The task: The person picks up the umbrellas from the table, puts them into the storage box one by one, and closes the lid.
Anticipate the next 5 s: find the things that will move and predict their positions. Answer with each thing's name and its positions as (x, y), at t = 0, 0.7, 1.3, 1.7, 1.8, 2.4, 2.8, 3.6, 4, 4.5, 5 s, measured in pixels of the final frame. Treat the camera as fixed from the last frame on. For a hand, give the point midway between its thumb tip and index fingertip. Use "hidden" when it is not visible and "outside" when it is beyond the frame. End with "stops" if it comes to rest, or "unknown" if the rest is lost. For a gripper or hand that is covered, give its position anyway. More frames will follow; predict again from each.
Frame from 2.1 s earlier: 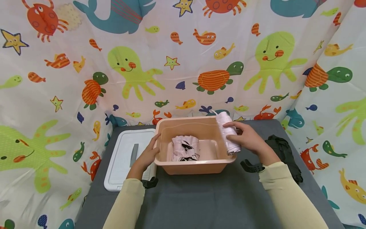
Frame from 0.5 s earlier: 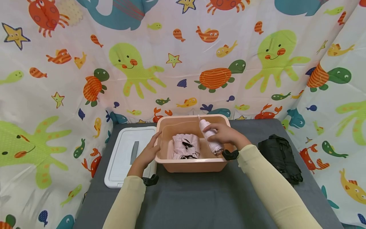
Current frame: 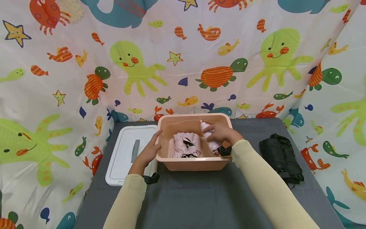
pink folded umbrella: (210, 138) (208, 142) (206, 146) (210, 147) stops
right hand: (206, 136) (204, 143) (201, 139) (202, 137) (202, 137) (207, 137) (212, 133) (231, 132) (239, 135) (247, 139) (253, 142)

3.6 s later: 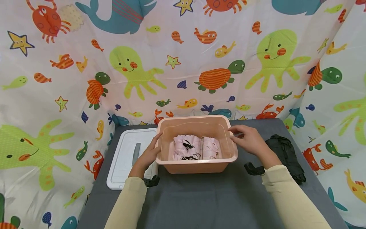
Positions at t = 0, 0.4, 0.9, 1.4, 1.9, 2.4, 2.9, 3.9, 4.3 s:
right hand: (230, 134) (238, 136) (246, 140) (252, 143) (260, 148) (265, 152) stops

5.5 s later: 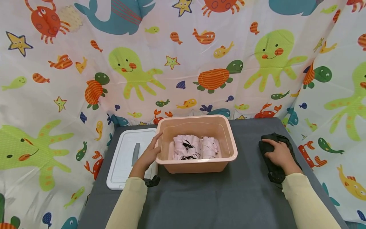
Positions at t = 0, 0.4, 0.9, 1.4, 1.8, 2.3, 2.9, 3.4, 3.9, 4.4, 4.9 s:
slim black folded umbrella: (274, 156) (273, 155) (269, 151) (263, 146) (258, 141) (251, 138) (242, 133) (230, 130) (219, 126) (210, 129) (207, 135)
right hand: (265, 146) (262, 143) (258, 139) (253, 135) (249, 132) (244, 128) (235, 123) (224, 120) (214, 117) (205, 121) (201, 127)

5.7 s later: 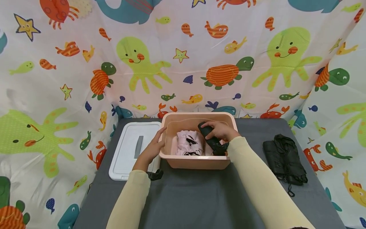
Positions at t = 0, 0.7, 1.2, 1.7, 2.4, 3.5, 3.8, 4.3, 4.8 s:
slim black folded umbrella: (210, 138) (205, 144) stops
right hand: (205, 132) (209, 131) (211, 131) (214, 131) (227, 128) (249, 136) (253, 140) (258, 146) (262, 150)

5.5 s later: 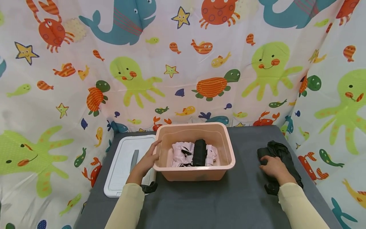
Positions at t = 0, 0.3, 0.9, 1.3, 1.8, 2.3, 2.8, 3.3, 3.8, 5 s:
short black folded umbrella: (268, 164) (268, 164) (266, 163) (265, 162) (267, 162) (270, 163) (263, 166) (254, 162) (249, 153) (230, 135)

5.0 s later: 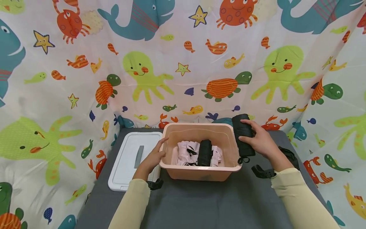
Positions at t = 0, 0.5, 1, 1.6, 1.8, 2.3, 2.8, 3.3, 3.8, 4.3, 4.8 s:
short black folded umbrella: (244, 135) (231, 133) (219, 134) (208, 141) (205, 143) (201, 147) (195, 152) stops
right hand: (240, 128) (228, 126) (216, 129) (204, 137) (201, 139) (199, 145) (203, 141) (207, 142) (212, 143) (220, 142) (230, 141)

